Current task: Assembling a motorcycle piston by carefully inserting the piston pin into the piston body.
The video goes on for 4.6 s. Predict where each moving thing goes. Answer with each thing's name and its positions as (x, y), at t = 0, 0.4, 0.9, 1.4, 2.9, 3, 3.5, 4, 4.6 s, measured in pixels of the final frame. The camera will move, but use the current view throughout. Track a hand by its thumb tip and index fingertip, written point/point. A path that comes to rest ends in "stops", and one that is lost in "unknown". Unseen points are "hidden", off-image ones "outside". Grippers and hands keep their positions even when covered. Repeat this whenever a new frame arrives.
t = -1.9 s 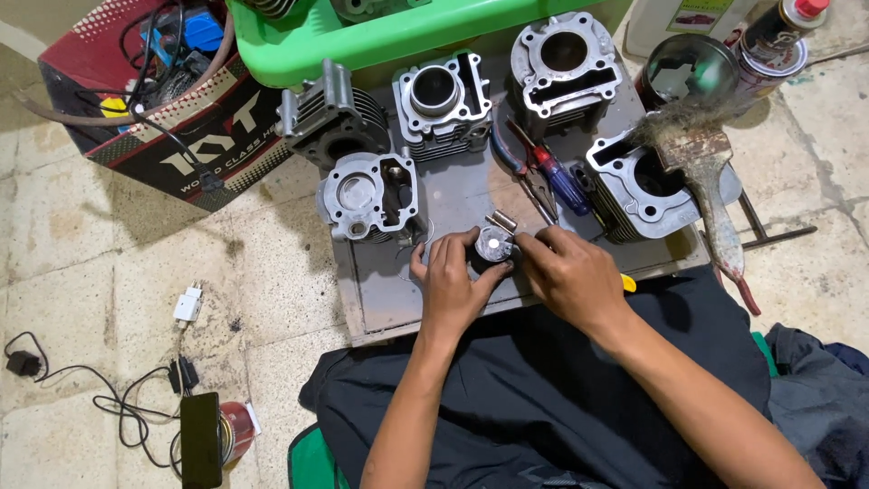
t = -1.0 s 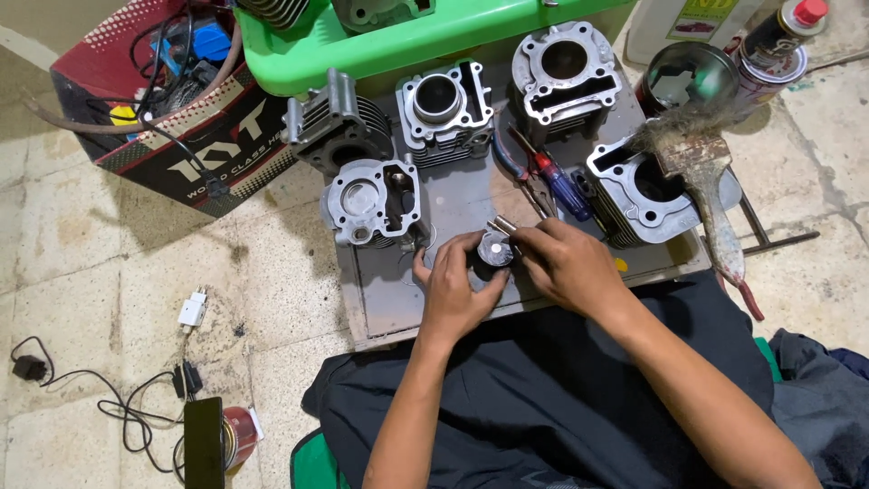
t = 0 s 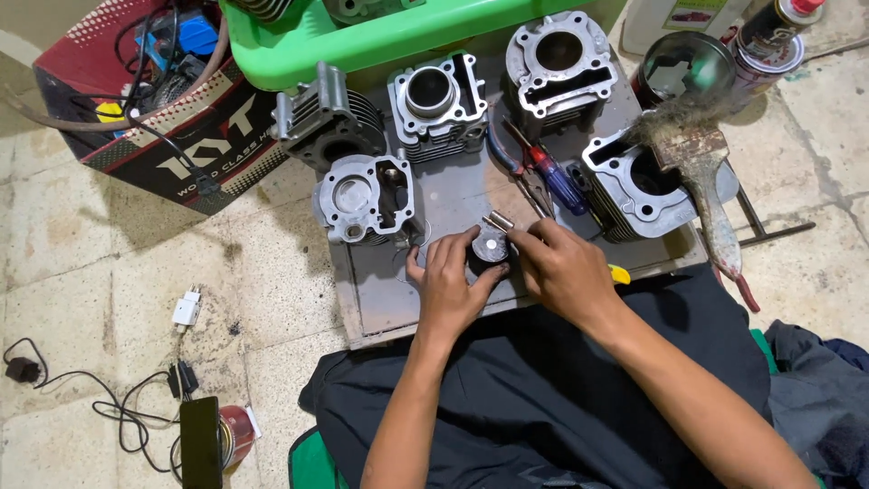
dark metal piston: (489, 249) (488, 249) (487, 248) (488, 247) (488, 251) (487, 251) (487, 261) (490, 266) (490, 267)
yellow-handled utility knife: (619, 274) (619, 278) (621, 288) (619, 288) (618, 284) (623, 282) (636, 277) (634, 278) (617, 296)
left hand: (503, 268)/(476, 228) (504, 270)/(477, 228) (502, 269)/(477, 228) (498, 268)/(476, 225) (495, 272)/(476, 224) (497, 273)/(474, 223) (512, 279)/(479, 236) (514, 286)/(486, 241) (509, 283)/(472, 250)
right hand: (522, 248)/(512, 241) (527, 249)/(512, 239) (525, 261)/(512, 250) (521, 261)/(510, 249) (521, 273)/(510, 261) (522, 275)/(515, 258) (525, 262)/(524, 249) (527, 257)/(524, 245) (514, 270)/(510, 256)

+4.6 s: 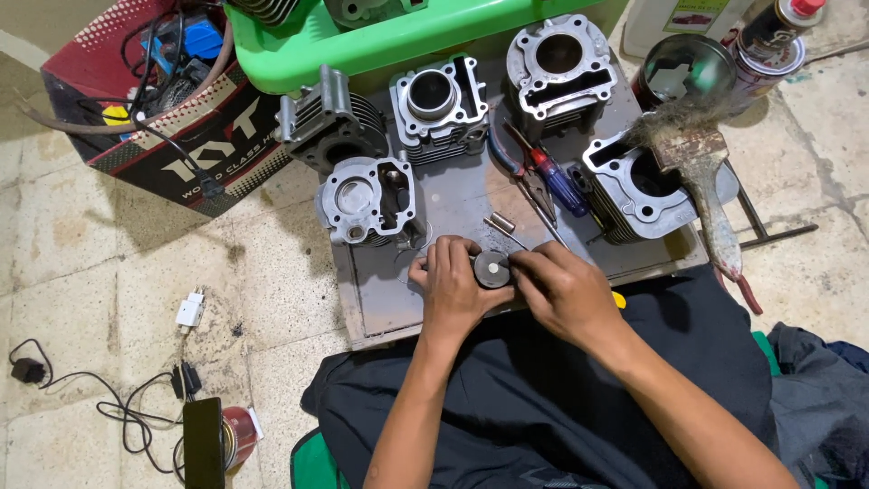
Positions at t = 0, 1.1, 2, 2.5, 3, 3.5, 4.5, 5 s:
yellow-handled utility knife: (618, 299) (612, 286) (601, 285) (606, 282) (612, 274) (600, 289) (598, 304) (600, 299)
left hand: (511, 286)/(473, 254) (499, 292)/(478, 240) (496, 285)/(484, 249) stops
right hand: (515, 273)/(511, 259) (514, 266)/(504, 250) (507, 260)/(495, 245) (506, 263)/(499, 249) (503, 266)/(506, 257) (501, 261)/(500, 251) (500, 271)/(494, 262) (501, 262)/(497, 248)

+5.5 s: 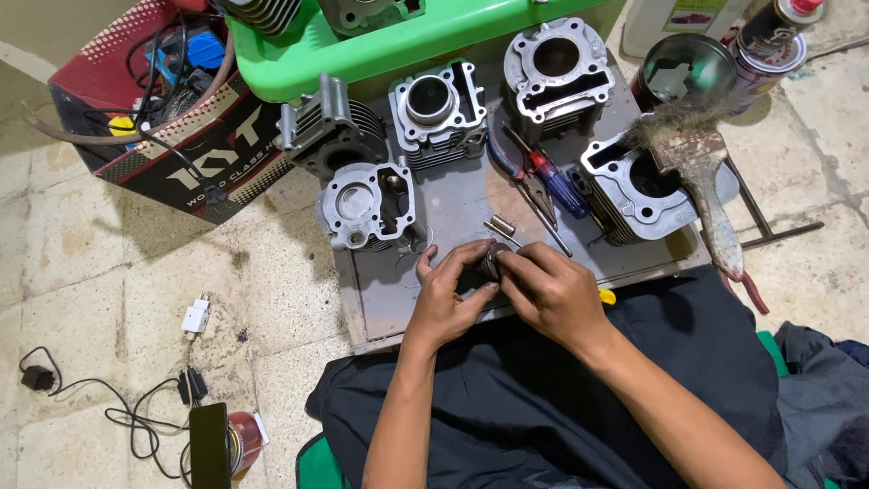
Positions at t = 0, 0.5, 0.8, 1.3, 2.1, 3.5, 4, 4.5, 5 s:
yellow-handled utility knife: (607, 295) (607, 289) (605, 289) (604, 296) (601, 293) (618, 294) (622, 282) (628, 294) (633, 290)
left hand: (499, 287)/(488, 249) (499, 287)/(489, 249) (497, 286)/(489, 248) (497, 286)/(488, 247) (496, 287)/(488, 247) (501, 282)/(477, 237) (508, 308)/(495, 247) (507, 291)/(485, 247) (500, 294)/(480, 259)
right hand: (500, 272)/(498, 261) (500, 262)/(504, 254) (500, 261)/(504, 254) (499, 272)/(503, 264) (496, 268)/(500, 260) (517, 261)/(518, 254) (512, 282)/(513, 267) (516, 277)/(519, 265) (521, 282)/(523, 270)

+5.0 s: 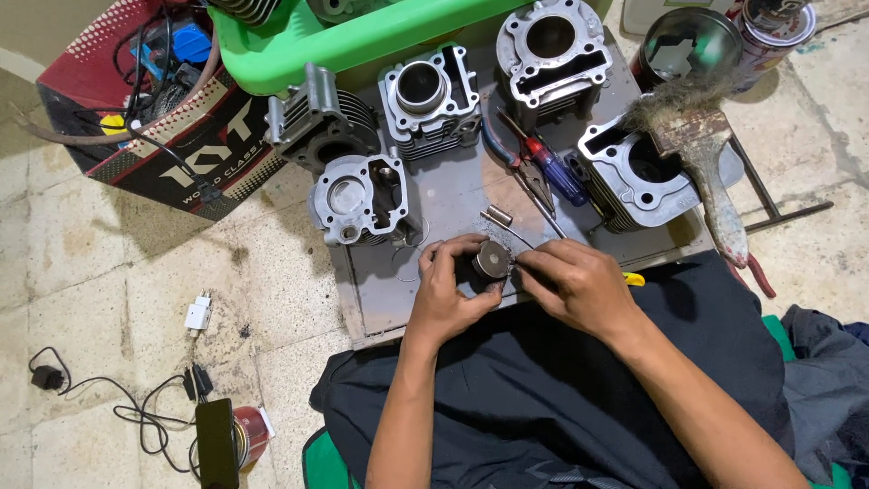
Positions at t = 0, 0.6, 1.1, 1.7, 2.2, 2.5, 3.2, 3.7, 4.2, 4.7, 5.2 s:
yellow-handled utility knife: (633, 280) (636, 281) (625, 302) (628, 291) (625, 294) (625, 292) (627, 290) (627, 296) (617, 284) (620, 272) (618, 281)
left hand: (498, 287)/(476, 252) (499, 286)/(480, 259) (498, 285)/(475, 257) (497, 284)/(473, 254) (495, 284)/(470, 256) (496, 283)/(471, 255) (495, 291)/(474, 240) (502, 284)/(481, 239) (470, 287)/(480, 241) (501, 293)/(475, 252) (501, 292)/(473, 252)
right hand: (518, 274)/(520, 262) (519, 273)/(521, 266) (509, 290)/(513, 283) (516, 267)/(519, 260) (510, 270)/(516, 264) (511, 271)/(517, 266) (513, 276)/(520, 268) (522, 265)/(518, 259) (513, 272)/(506, 260) (507, 280)/(509, 271) (503, 279)/(505, 271)

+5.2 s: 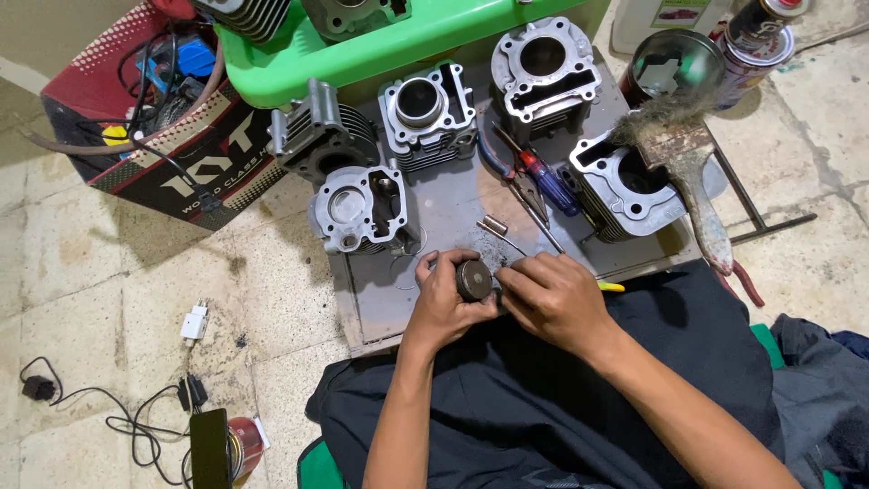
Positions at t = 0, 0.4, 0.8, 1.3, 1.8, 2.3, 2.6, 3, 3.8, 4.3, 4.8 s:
dark metal piston: (474, 280) (474, 279) (473, 271) (480, 279) (464, 280) (466, 280) (465, 282) (467, 284) (492, 276) stops
yellow-handled utility knife: (610, 288) (610, 296) (608, 304) (599, 311) (624, 291) (617, 252) (616, 246) (612, 269) (620, 285) (624, 279) (627, 282)
left hand: (497, 300)/(470, 260) (500, 302)/(471, 260) (485, 295)/(470, 246) (494, 300)/(471, 265) (491, 297)/(455, 268) (492, 300)/(449, 273) (490, 308)/(449, 274) (493, 312)/(450, 274) (510, 287)/(489, 267) (498, 287)/(490, 256) (494, 287)/(493, 256)
right hand: (499, 287)/(500, 278) (500, 287)/(501, 281) (512, 264)/(507, 251) (507, 269)/(497, 256) (529, 265)/(522, 246) (537, 261)/(518, 247) (535, 259)/(518, 247) (538, 260)/(516, 245) (519, 272)/(514, 255) stops

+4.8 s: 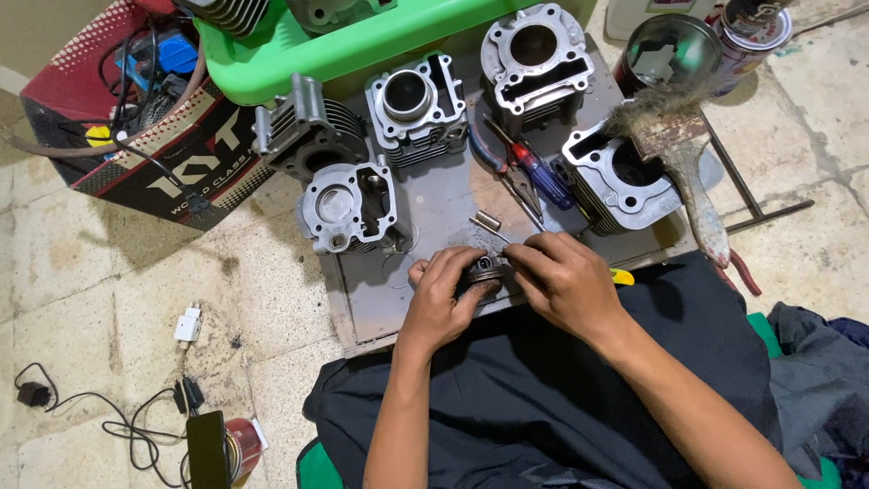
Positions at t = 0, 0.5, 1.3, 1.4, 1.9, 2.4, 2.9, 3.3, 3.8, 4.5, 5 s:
yellow-handled utility knife: (622, 277) (623, 274) (626, 267) (625, 271) (624, 296) (571, 334) (576, 338) (570, 340) (569, 338) (597, 299) (619, 270)
right hand: (516, 264)/(507, 253) (517, 276)/(509, 261) (517, 270)/(512, 262) (519, 265)/(510, 256) (514, 273)/(511, 262) (511, 261)/(507, 251) (519, 270)/(510, 267) (516, 268)/(510, 264) (517, 267)/(508, 264) (520, 272)/(509, 252) (510, 287)/(510, 269)

